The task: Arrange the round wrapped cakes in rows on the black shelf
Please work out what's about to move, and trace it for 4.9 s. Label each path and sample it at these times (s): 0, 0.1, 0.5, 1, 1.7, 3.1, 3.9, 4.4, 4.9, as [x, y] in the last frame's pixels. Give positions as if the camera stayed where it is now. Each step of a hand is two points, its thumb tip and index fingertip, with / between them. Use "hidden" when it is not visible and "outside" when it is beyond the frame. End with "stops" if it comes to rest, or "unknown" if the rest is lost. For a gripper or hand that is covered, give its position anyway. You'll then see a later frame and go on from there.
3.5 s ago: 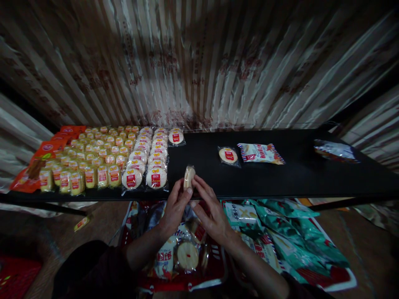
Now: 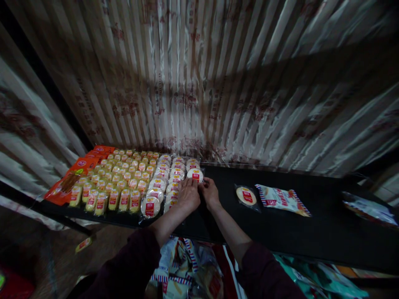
left hand: [196, 192]/[198, 181] [195, 192]/[197, 182] [194, 193]/[197, 185] [195, 192]/[196, 186] [195, 192]/[195, 186] [214, 249]/[219, 242] [189, 279]/[195, 274] [176, 292]/[183, 287] outside
right hand: [199, 183]/[203, 179] [198, 183]/[202, 179] [198, 184]/[203, 182] [199, 183]/[201, 183] [201, 181]/[204, 178] [223, 266]/[218, 246] [206, 275]/[199, 260] [208, 287]/[203, 281] outside

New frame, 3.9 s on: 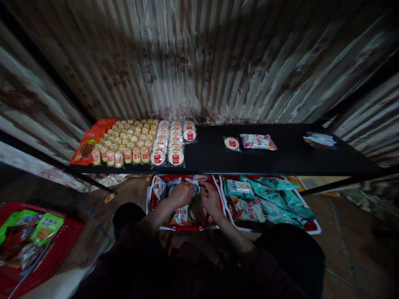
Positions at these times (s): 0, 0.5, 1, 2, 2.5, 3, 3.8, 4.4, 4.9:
round white wrapped cake with red label: [197, 211] [196, 213] [198, 214] [191, 210] [188, 207] [192, 220] [191, 208] [192, 202] [194, 205]
left hand: [191, 191]/[195, 190] [184, 202]/[188, 201] [194, 224]/[196, 213] [189, 209]/[188, 205] [187, 208]/[186, 204] [190, 212]/[190, 204] [188, 204]/[188, 201] [187, 201]/[183, 191] unknown
right hand: [203, 189]/[197, 183] [204, 198]/[201, 197] [206, 211]/[205, 206] [200, 220]/[192, 210] unknown

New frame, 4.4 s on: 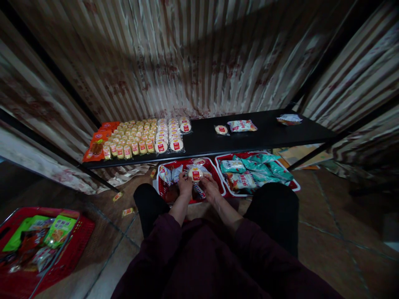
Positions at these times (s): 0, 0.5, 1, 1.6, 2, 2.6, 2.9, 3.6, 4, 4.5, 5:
round white wrapped cake with red label: [195, 174] [197, 174] [193, 175] [192, 176] [192, 177] [195, 174] [197, 175] [198, 174] [199, 169] [199, 157] [199, 145]
right hand: [200, 177]/[203, 176] [199, 176]/[200, 172] [195, 179]/[193, 172] [200, 178]/[198, 174] [199, 180]/[197, 175] [195, 178]/[195, 174] [203, 177]/[200, 174] [205, 175]/[205, 170] [205, 170]/[205, 167] [205, 158]/[205, 156] [205, 146]/[205, 144]

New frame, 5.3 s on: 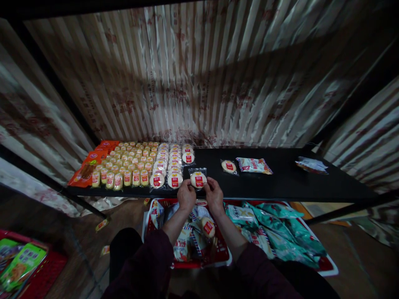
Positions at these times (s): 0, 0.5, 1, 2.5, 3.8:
round white wrapped cake with red label: [198, 180] [196, 169] [194, 164] [189, 161] [188, 163]
left hand: [189, 188]/[192, 182] [188, 178]/[190, 171] [190, 173]/[192, 167] [193, 174]/[192, 166] [197, 181]/[200, 176]
right hand: [205, 182]/[206, 178] [202, 172]/[203, 169] [200, 166]/[201, 164] [194, 165]/[194, 162] [200, 177]/[196, 174]

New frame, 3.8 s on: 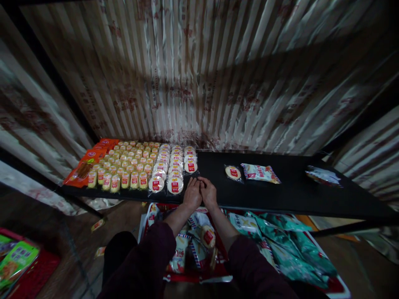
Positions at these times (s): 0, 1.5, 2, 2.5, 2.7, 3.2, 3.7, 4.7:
round white wrapped cake with red label: hidden hidden hidden [162, 244] [169, 247] [183, 241] [195, 242] [188, 235]
left hand: [198, 187]/[202, 182] [169, 267]/[170, 262] unknown
right hand: [202, 183]/[197, 179] [181, 259]/[175, 250] [166, 267]/[161, 256] [170, 239]/[163, 245] [178, 238]/[171, 242] [195, 241]/[190, 243] [209, 244]/[199, 239] [194, 245]/[190, 238]

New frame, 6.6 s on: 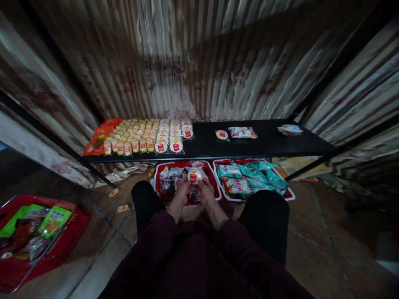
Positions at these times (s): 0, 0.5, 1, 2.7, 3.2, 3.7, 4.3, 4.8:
round white wrapped cake with red label: [195, 176] [192, 177] [187, 178] [195, 179] [196, 181] [200, 176] [199, 163] [197, 152]
left hand: [192, 182]/[189, 178] [193, 181]/[193, 179] [187, 182]/[187, 180] [194, 184]/[193, 179] [194, 185]/[190, 182] [195, 179]/[193, 177] [194, 165]/[192, 163] [191, 157]/[192, 154]
right hand: [199, 181]/[199, 178] [192, 182]/[194, 176] [192, 186]/[189, 180] [194, 180]/[193, 179] [202, 180]/[197, 180] [202, 179]/[203, 175] [203, 166]/[204, 162] [201, 154]/[204, 152]

